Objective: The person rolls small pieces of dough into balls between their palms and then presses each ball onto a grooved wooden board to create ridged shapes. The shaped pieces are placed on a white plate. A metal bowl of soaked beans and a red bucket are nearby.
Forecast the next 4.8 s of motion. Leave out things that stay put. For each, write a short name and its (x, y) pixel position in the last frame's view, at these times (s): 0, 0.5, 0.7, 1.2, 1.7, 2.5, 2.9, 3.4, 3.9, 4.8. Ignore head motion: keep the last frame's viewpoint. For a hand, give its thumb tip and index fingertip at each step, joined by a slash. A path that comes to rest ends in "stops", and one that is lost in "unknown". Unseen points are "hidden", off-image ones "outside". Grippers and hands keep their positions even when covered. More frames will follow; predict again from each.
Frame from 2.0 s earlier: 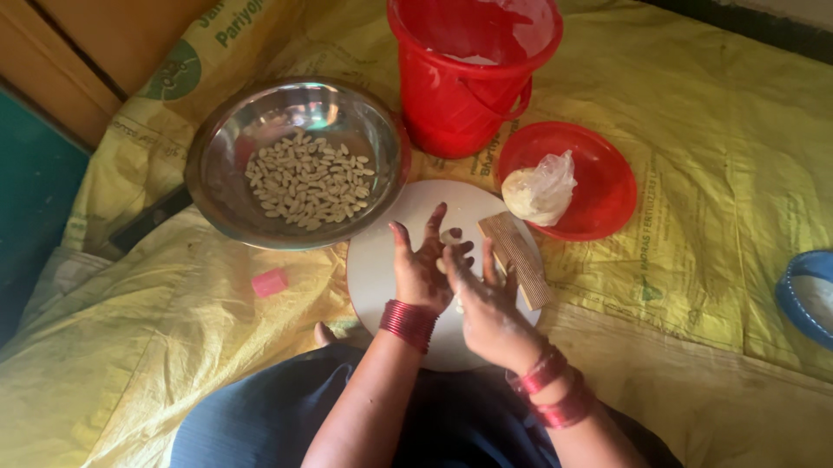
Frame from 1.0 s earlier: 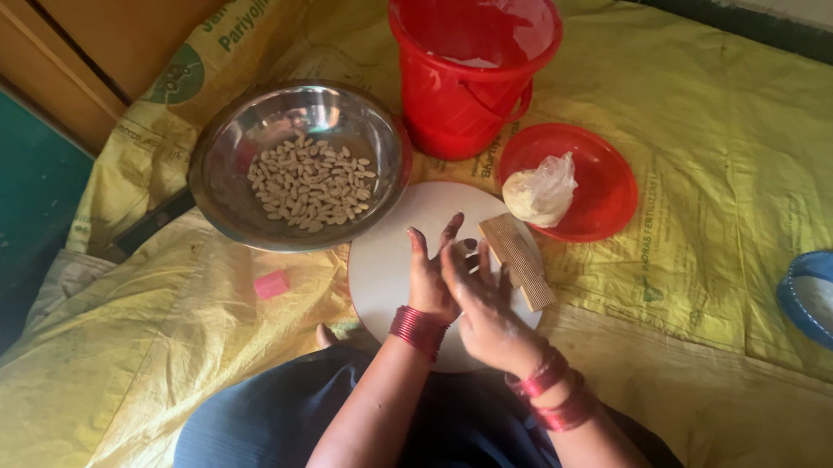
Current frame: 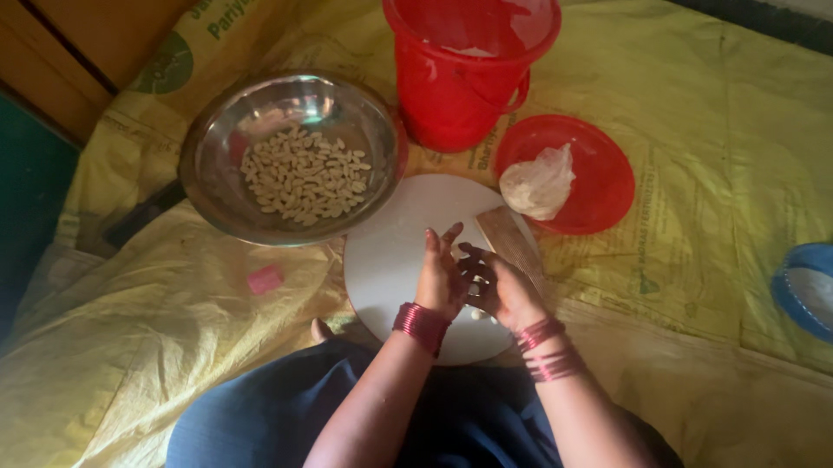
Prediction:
small dough ball: (450, 241) (453, 244) (458, 249) (472, 261) (429, 274) hidden hidden hidden (459, 277) hidden
left hand: (431, 235)/(462, 228) (456, 250)/(452, 240) (456, 254)/(460, 243) (463, 247)/(469, 254) (369, 223)/(430, 204) (395, 228)/(457, 211) (399, 231)/(460, 212) (380, 226)/(443, 204) (419, 214)/(458, 208) (334, 325)/(336, 317)
right hand: (481, 258)/(463, 254) (491, 280)/(494, 277) (490, 274)/(490, 273) (482, 267)/(481, 254) (450, 315)/(432, 270) (458, 334)/(438, 270) (459, 330)/(438, 266) (467, 327)/(444, 269) (458, 285)/(472, 248) (537, 241)/(541, 237)

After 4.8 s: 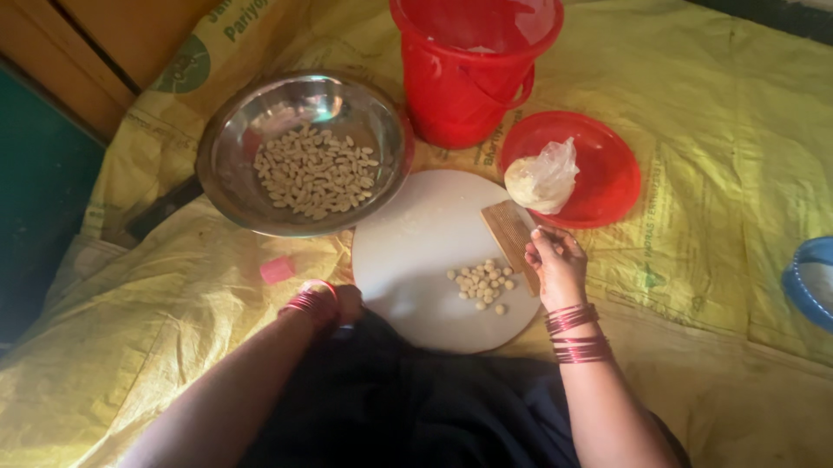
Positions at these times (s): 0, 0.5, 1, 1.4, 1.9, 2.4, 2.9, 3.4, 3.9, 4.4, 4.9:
left hand: (341, 319)/(343, 312) (336, 294)/(330, 289) (353, 292)/(337, 289) (308, 239)/(299, 233) (351, 300)/(338, 302) (364, 304)/(344, 304) (451, 258)/(440, 266) (468, 267)/(465, 274) (464, 272)/(468, 272) (430, 236)/(432, 239) (443, 260)/(446, 262)
right hand: (536, 235)/(541, 230) (527, 245)/(529, 240) (520, 237)/(520, 235) (475, 248)/(473, 248) (440, 338)/(442, 334) (444, 314)/(439, 313) (472, 267)/(488, 227) (462, 273)/(477, 229) (481, 274)/(491, 238) (514, 283)/(516, 279) (493, 285)/(489, 272)

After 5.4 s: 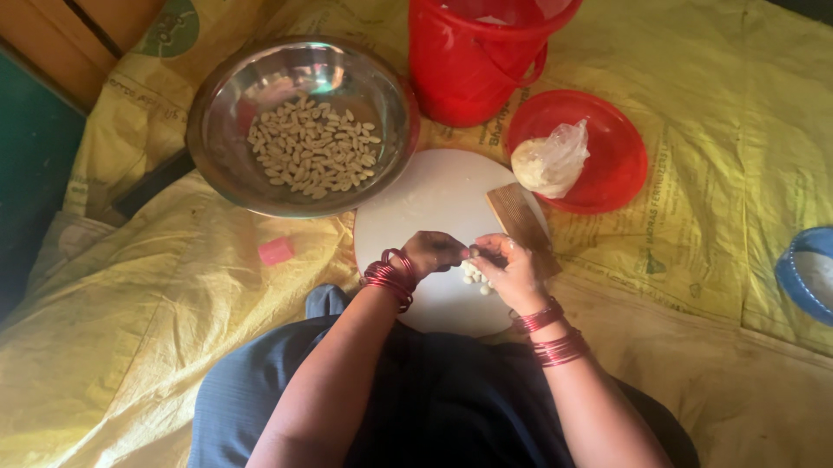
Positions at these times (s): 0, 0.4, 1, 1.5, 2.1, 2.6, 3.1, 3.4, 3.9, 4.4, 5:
small dough ball: hidden hidden (474, 252) (473, 269) (480, 252) (479, 246) (485, 245) (475, 246) (456, 249) (437, 252) (438, 256)
left hand: (466, 252)/(465, 253) (466, 249)/(471, 243) (466, 242)/(473, 250) (462, 231)/(470, 239) (474, 256)/(475, 244) (472, 253)/(474, 246) (474, 239)/(481, 252) (417, 202)/(467, 206) (397, 197)/(454, 194) (393, 199)/(450, 194) (398, 201)/(457, 197)
right hand: (475, 260)/(478, 247) (478, 265)/(477, 228) (473, 260)/(476, 245) (478, 258)/(481, 257) (492, 252)/(490, 245) (489, 253)/(485, 243) (487, 248)/(485, 239) (454, 278)/(444, 262) (450, 296)/(440, 237) (448, 304)/(435, 247) (452, 289)/(444, 228)

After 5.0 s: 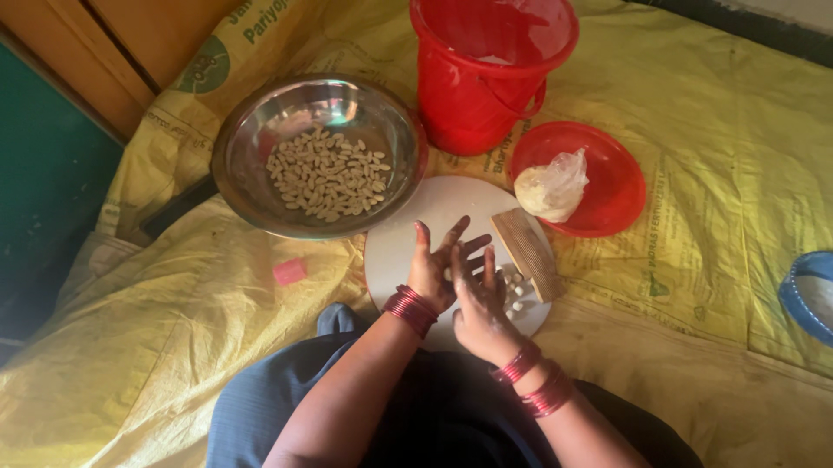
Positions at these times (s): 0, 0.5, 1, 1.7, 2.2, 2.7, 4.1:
grooved wooden comb board: (526, 254) (526, 254) (526, 254) (531, 258) (428, 276) (432, 272) (486, 235)
left hand: (411, 221)/(467, 217) (401, 227)/(445, 220) (398, 235)/(430, 240) (404, 241)/(432, 253) (416, 245)/(409, 246) (422, 274)/(418, 252) (479, 262)/(478, 232)
right hand: (463, 307)/(455, 247) (462, 284)/(468, 262) (504, 272)/(510, 267) (545, 264)/(552, 279) (447, 297)/(447, 287) (533, 291)/(540, 276) (553, 257)/(551, 236)

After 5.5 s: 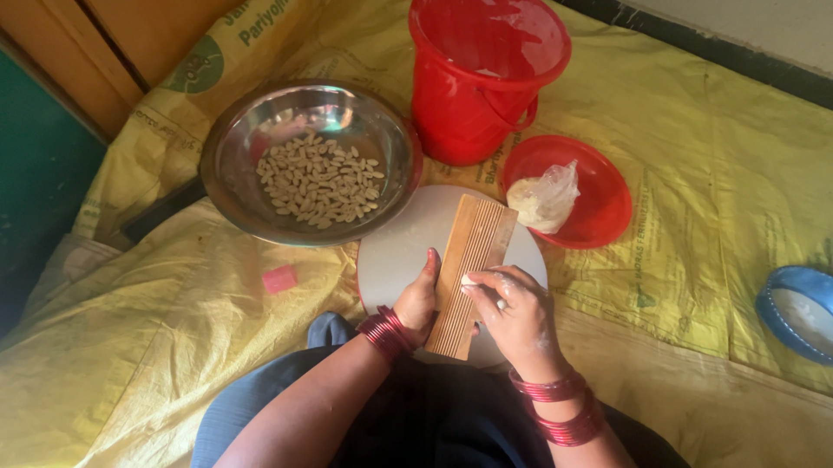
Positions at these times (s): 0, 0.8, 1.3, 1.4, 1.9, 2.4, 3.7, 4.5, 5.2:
grooved wooden comb board: (470, 273) (471, 290) (472, 298) (469, 294) (467, 292) (433, 247) (434, 248) (454, 265) (462, 270)
small dough piece: (467, 279) (477, 271) (491, 253) (484, 250) (479, 258) (467, 258) stops
left hand: (429, 251)/(478, 270) (442, 258)/(488, 283) (441, 260)/(494, 284) (438, 258)/(491, 280) (440, 258)/(486, 285) (393, 225)/(449, 240) (397, 225)/(451, 242) (419, 240)/(467, 262) (428, 246)/(479, 269)
right hand: (466, 287)/(471, 274) (481, 266)/(525, 246) (516, 243)/(522, 243) (517, 242)/(520, 236) (471, 267)/(488, 254) (479, 266)/(488, 250) (480, 282)/(478, 266) (469, 283)/(469, 270) (460, 285)/(496, 260)

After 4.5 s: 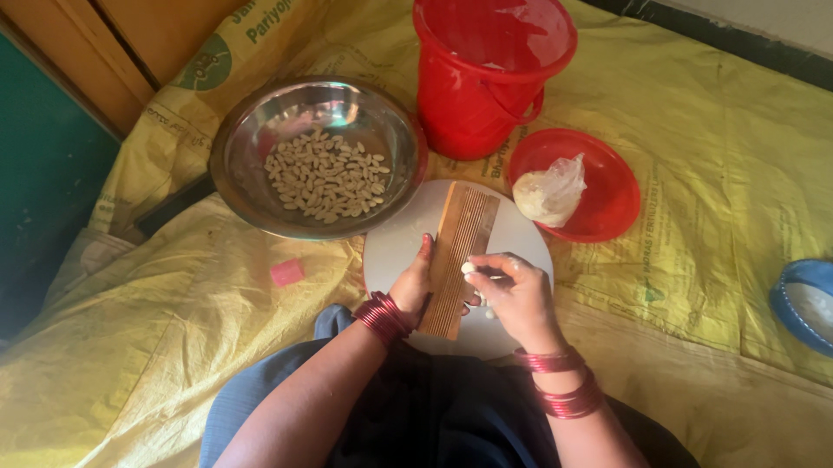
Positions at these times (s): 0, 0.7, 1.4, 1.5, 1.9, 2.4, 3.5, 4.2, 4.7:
grooved wooden comb board: (458, 260) (466, 265) (476, 278) (473, 273) (463, 263) (460, 259) (460, 260) (436, 239) (436, 240)
small dough piece: (467, 268) (462, 275) (485, 265) (481, 261) (466, 251) (460, 259) (468, 270) (493, 266) (474, 248)
left hand: (423, 235)/(471, 256) (432, 241)/(483, 264) (442, 246)/(493, 267) (437, 241)/(489, 261) (429, 235)/(475, 248) (428, 236)/(470, 244) (430, 237)/(471, 250) (400, 218)/(452, 236) (400, 217)/(452, 237)
right hand: (472, 277)/(472, 264) (463, 279)/(499, 254) (510, 245)/(524, 237) (513, 246)/(515, 243) (493, 277)/(476, 245) (467, 278)/(470, 252) (470, 277)/(468, 258) (506, 262)/(503, 257) (494, 291)/(490, 284)

